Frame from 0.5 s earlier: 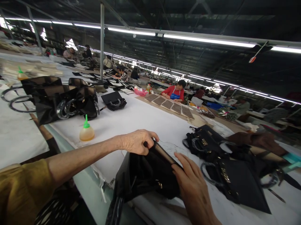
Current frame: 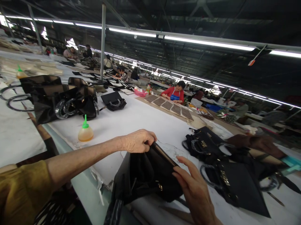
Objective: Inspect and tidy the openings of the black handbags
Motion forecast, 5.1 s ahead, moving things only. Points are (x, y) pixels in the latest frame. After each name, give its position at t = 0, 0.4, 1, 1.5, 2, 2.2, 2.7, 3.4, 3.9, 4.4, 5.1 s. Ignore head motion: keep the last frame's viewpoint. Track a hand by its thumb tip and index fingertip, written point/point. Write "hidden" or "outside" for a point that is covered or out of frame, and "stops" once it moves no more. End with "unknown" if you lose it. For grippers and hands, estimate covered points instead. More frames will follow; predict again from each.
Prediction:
black handbag with wrapped handles: (148, 175) (151, 173) (151, 173) (150, 173) (152, 175) (151, 174) (151, 177) (149, 177) (147, 180) (151, 178) (134, 177)
left hand: (146, 148)/(145, 149) (148, 147)/(147, 146) (148, 146)/(148, 145) (148, 146)/(148, 145) (149, 146)/(149, 145) (150, 146)/(149, 145) (149, 146)/(149, 145) (149, 144)/(150, 145) (149, 145)/(150, 145) (140, 186)/(138, 155) (109, 162)/(120, 154)
right hand: (178, 173)/(174, 169) (179, 170)/(179, 162) (180, 167)/(178, 164) (177, 168)/(174, 166) (178, 168)/(176, 174) (178, 167)/(175, 174) (176, 166)/(173, 162) (165, 151)/(166, 157) (157, 143)/(155, 145) (159, 142)/(159, 148) (167, 156)/(172, 165)

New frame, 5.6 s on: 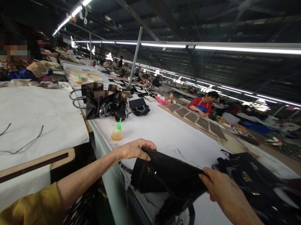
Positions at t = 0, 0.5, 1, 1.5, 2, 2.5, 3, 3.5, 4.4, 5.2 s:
black handbag with wrapped handles: (167, 181) (159, 179) (157, 177) (157, 180) (157, 183) (158, 184) (158, 186) (169, 187) (186, 191) (185, 192)
left hand: (150, 161)/(156, 154) (152, 161)/(157, 152) (152, 160)/(155, 147) (153, 152)/(153, 153) (153, 153)/(154, 156) (154, 152)/(156, 153) (159, 157)/(162, 155) (171, 162)/(168, 162) (167, 153)/(171, 155) (173, 160)/(177, 164)
right hand: (202, 175)/(205, 183) (183, 169)/(171, 159) (169, 160)/(168, 162) (172, 157)/(172, 165) (175, 156)/(175, 159) (174, 156)/(173, 158) (174, 156)/(176, 163) (195, 181)/(198, 157) (206, 184)/(198, 180) (201, 170)/(197, 167)

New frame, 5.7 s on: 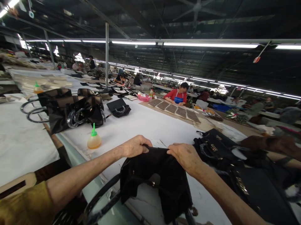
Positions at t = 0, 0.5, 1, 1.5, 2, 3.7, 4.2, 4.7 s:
black handbag with wrapped handles: (157, 177) (152, 179) (152, 182) (150, 184) (149, 184) (154, 156) (149, 157) (143, 168)
left hand: (148, 152)/(152, 154) (149, 154)/(154, 156) (151, 156)/(154, 156) (150, 155)/(150, 155) (140, 159)/(133, 166) (122, 152)/(124, 144) (118, 145)/(127, 144) (121, 147)/(128, 145)
right hand: (168, 150)/(174, 156) (164, 150)/(166, 156) (156, 151)/(163, 159) (154, 152)/(161, 159) (152, 153)/(159, 160) (179, 143)/(178, 136) (165, 166)/(161, 164) unknown

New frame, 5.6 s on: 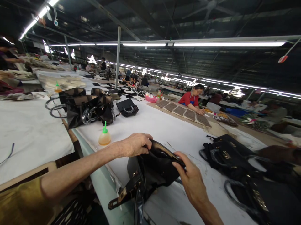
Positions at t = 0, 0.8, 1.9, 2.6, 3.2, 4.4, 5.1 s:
black handbag with wrapped handles: (153, 170) (152, 169) (151, 169) (155, 176) (163, 183) (157, 184) (175, 182)
left hand: (147, 153)/(149, 152) (148, 144)/(146, 145) (149, 143)/(147, 145) (140, 146)/(146, 145) (151, 149)/(153, 150) (149, 149)/(152, 140) (144, 160)/(153, 156)
right hand: (177, 162)/(175, 154) (175, 157)/(173, 153) (163, 145)/(166, 150) (170, 154)/(176, 159) (175, 157)/(180, 163) (155, 145)/(157, 150) (183, 154)/(186, 162)

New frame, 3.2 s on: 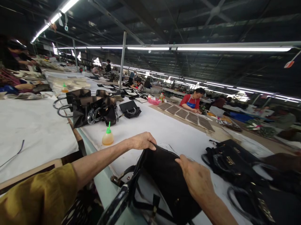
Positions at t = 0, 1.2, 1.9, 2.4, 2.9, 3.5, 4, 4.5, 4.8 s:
black handbag with wrapped handles: (165, 184) (159, 185) (177, 184) (172, 184) (171, 184) (173, 187) (174, 189) stops
left hand: (154, 150)/(156, 151) (152, 150)/(154, 142) (147, 161)/(155, 158) (144, 161)/(151, 157) (146, 154)/(150, 153) (150, 156)/(158, 154) (152, 157)/(160, 158) (161, 154)/(160, 159) (163, 159)/(169, 161)
right hand: (177, 160)/(182, 165) (157, 146)/(159, 152) (185, 157)/(188, 165) (185, 165)/(188, 174) (184, 165)/(187, 175) (184, 167)/(187, 176) (185, 166)/(189, 176) (186, 167)/(180, 167) (185, 167)/(180, 169)

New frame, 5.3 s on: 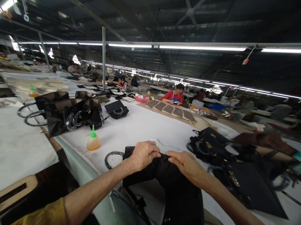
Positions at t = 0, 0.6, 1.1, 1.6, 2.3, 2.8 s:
black handbag with wrapped handles: (163, 184) (158, 183) (155, 180) (151, 174) (150, 173) (160, 164)
left hand: (160, 154)/(160, 156) (155, 154)/(157, 157) (139, 156)/(138, 160) (140, 151)/(135, 158) (140, 153)/(135, 162) (141, 154)/(138, 165)
right hand: (170, 158)/(166, 161) (163, 154)/(167, 162) (161, 153)/(166, 160) (154, 151)/(159, 156) (157, 152)/(160, 159) (160, 142)/(166, 150)

